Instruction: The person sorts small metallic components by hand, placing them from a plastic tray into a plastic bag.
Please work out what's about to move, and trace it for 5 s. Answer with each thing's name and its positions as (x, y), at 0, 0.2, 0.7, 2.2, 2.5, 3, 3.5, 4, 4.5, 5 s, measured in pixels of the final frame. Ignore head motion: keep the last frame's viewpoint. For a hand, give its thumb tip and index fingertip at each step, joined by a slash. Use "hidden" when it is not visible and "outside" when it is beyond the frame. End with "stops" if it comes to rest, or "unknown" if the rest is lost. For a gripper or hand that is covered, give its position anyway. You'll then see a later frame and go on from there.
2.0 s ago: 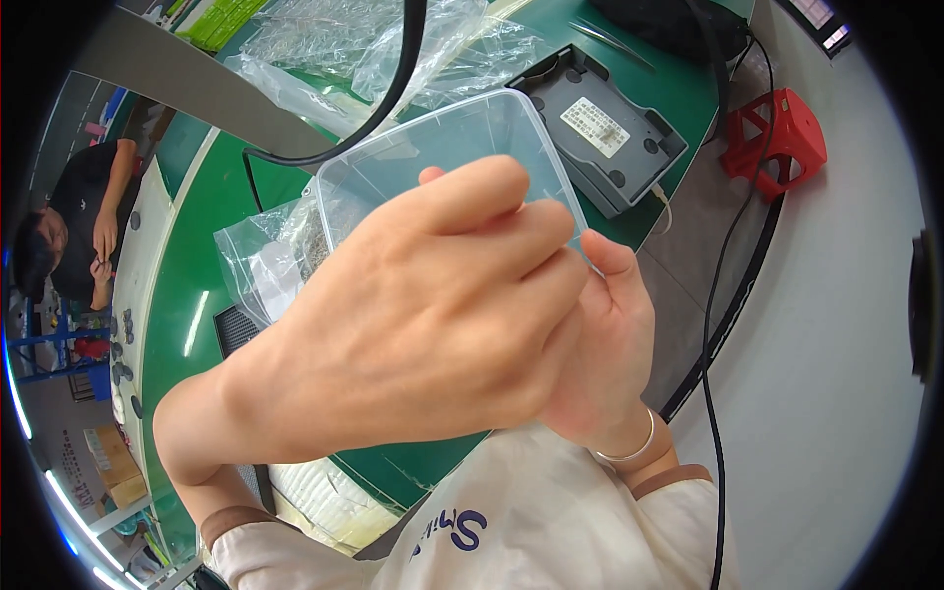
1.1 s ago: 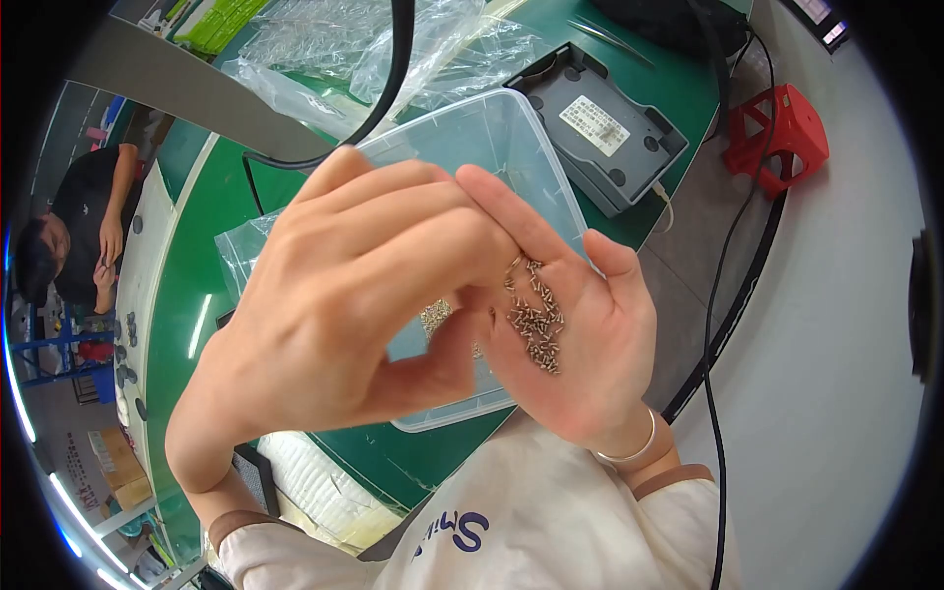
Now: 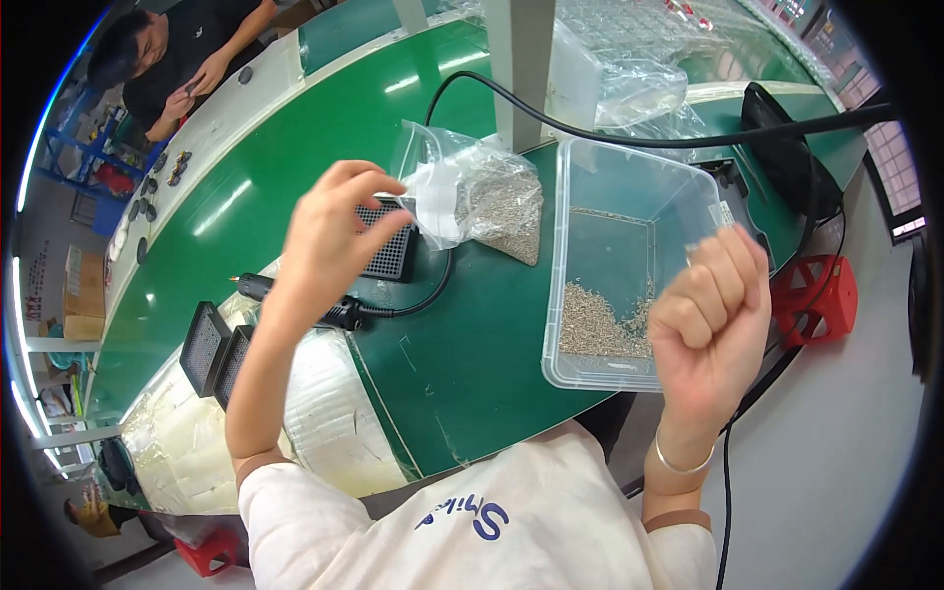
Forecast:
clear plastic tub: (627, 268) (627, 268) (627, 268) (627, 268) (627, 268) (616, 274) (609, 277) (619, 279) stops
plastic bag of screws: (475, 195) (476, 194) (431, 194) (481, 201) (483, 178) stops
left hand: (400, 215)/(396, 190) (459, 230)/(446, 192) (446, 221)/(433, 161) (463, 268)/(463, 266) (429, 126)/(416, 118) (527, 369)/(530, 358) (483, 345)/(490, 338) (460, 120)/(469, 103) (551, 258)/(569, 250) (632, 282)/(645, 265)
right hand: (743, 229)/(748, 298) (587, 100)/(625, 186) (438, 101)/(443, 134) (433, 125)/(424, 125) (526, 58)/(493, 64) (801, 317)/(785, 286) (700, 372)/(722, 290) (700, 380)/(716, 304) (678, 389)/(705, 303) (679, 389)/(706, 306)

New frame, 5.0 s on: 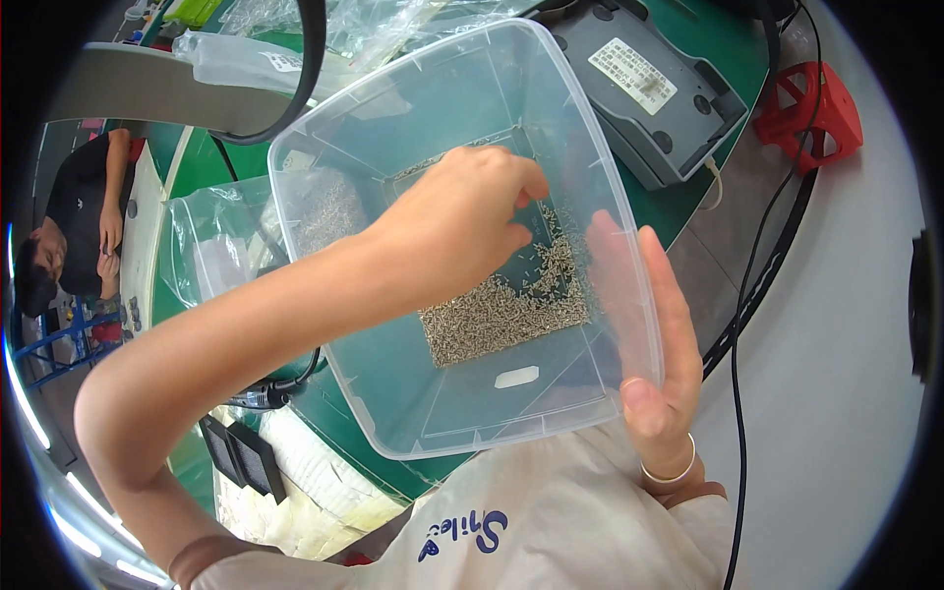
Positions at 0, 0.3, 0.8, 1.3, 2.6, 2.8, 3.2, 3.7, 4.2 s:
left hand: (518, 230)/(534, 194) (529, 235)/(530, 204) (548, 230)/(530, 206) (537, 210)/(529, 214) (184, 231)/(188, 244) (171, 254)/(163, 245) (478, 257)/(498, 222) (541, 263)/(535, 215) (549, 248)/(533, 213)
right hand: (614, 390)/(634, 232) (623, 420)/(638, 224) (624, 408)/(644, 221) (620, 385)/(639, 219) (649, 370)/(658, 225) (647, 378)/(660, 225) (640, 396)/(643, 225) (655, 407)/(649, 224) (654, 440)/(649, 231)

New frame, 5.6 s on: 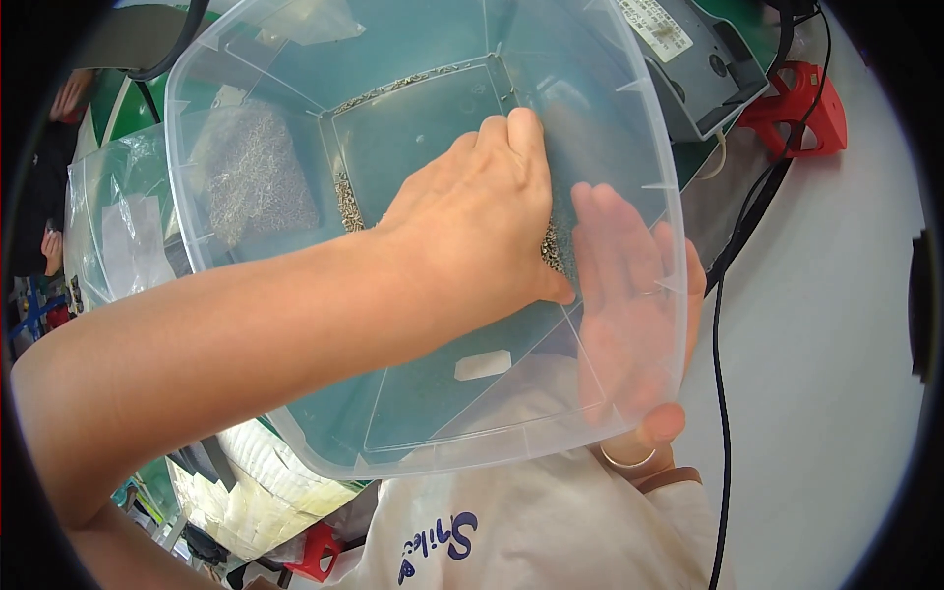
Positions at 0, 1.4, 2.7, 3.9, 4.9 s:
left hand: (551, 263)/(523, 157) (508, 209)/(508, 156) (413, 233)/(478, 221) (440, 243)/(487, 233) (433, 261)/(481, 252)

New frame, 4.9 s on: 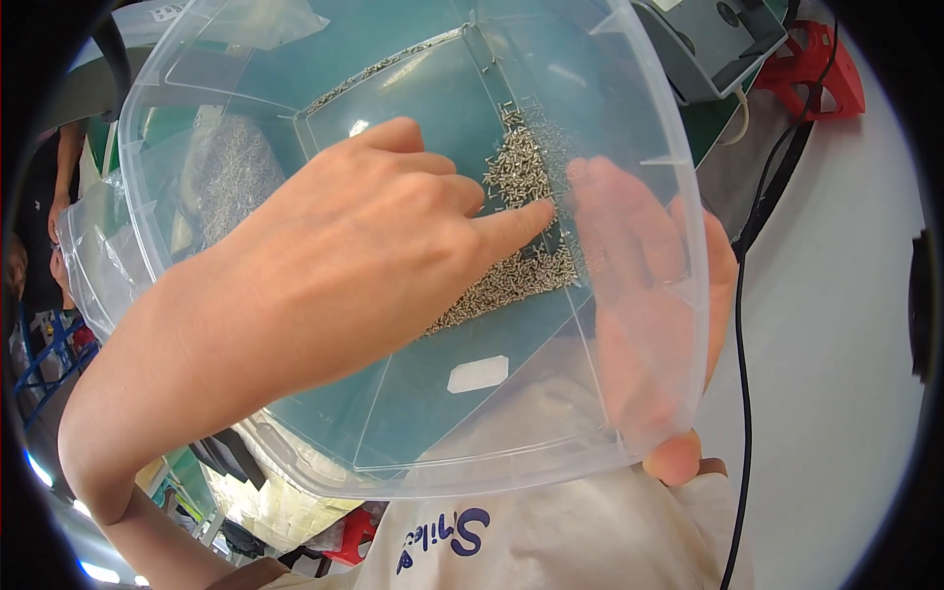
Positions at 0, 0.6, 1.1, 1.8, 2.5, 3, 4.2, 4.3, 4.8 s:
left hand: (427, 255)/(478, 241) (414, 283)/(475, 260) (431, 281)/(460, 267) (425, 290)/(466, 267) (425, 299)/(476, 268) (430, 290)/(470, 261) (431, 250)/(484, 235) (434, 248)/(487, 233) (475, 221)/(534, 191)
right hand: (643, 542)/(694, 181) (659, 552)/(700, 183) stops

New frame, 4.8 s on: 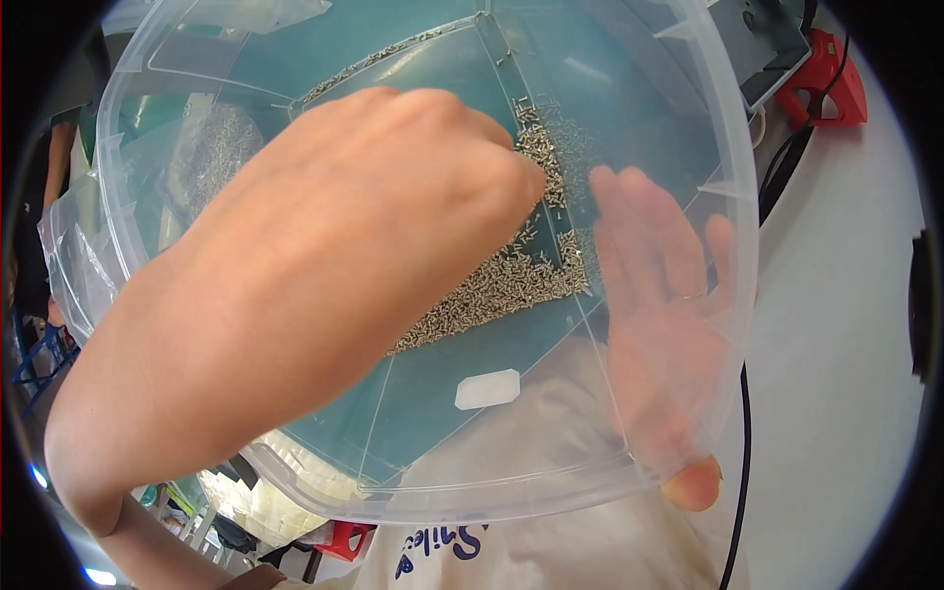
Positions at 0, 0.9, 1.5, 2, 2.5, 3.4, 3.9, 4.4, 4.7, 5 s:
left hand: (484, 227)/(549, 197) (460, 168)/(466, 137) (429, 191)/(441, 165) (436, 192)/(447, 163) (442, 203)/(445, 175) (445, 208)/(448, 191) (462, 208)/(463, 188) (475, 223)/(477, 203) (477, 206)/(479, 192) (469, 200)/(468, 192)

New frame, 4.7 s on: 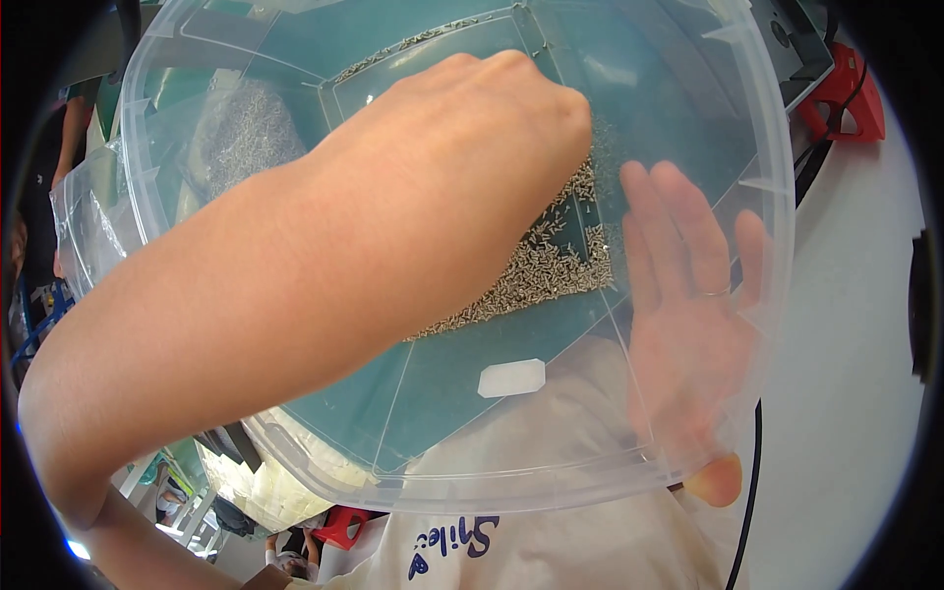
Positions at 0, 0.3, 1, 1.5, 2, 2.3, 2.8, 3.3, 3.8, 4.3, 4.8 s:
clear plastic tub: hidden hidden hidden (464, 174) (445, 186) (459, 183) (465, 178) (472, 181) (447, 185) (466, 146) (487, 149)
pinch of small screws: hidden hidden hidden hidden hidden hidden (566, 147) (557, 117) (479, 127) (166, 271) (197, 263)
left hand: (514, 191)/(518, 176) (507, 184)/(506, 176) (505, 183)/(508, 167) (505, 171)/(519, 133) (521, 183)/(515, 125) (519, 173)/(521, 121) (537, 167)/(539, 130) (550, 113)/(538, 98) (458, 181)/(449, 110) (165, 277)/(167, 264) (182, 269)/(183, 249)

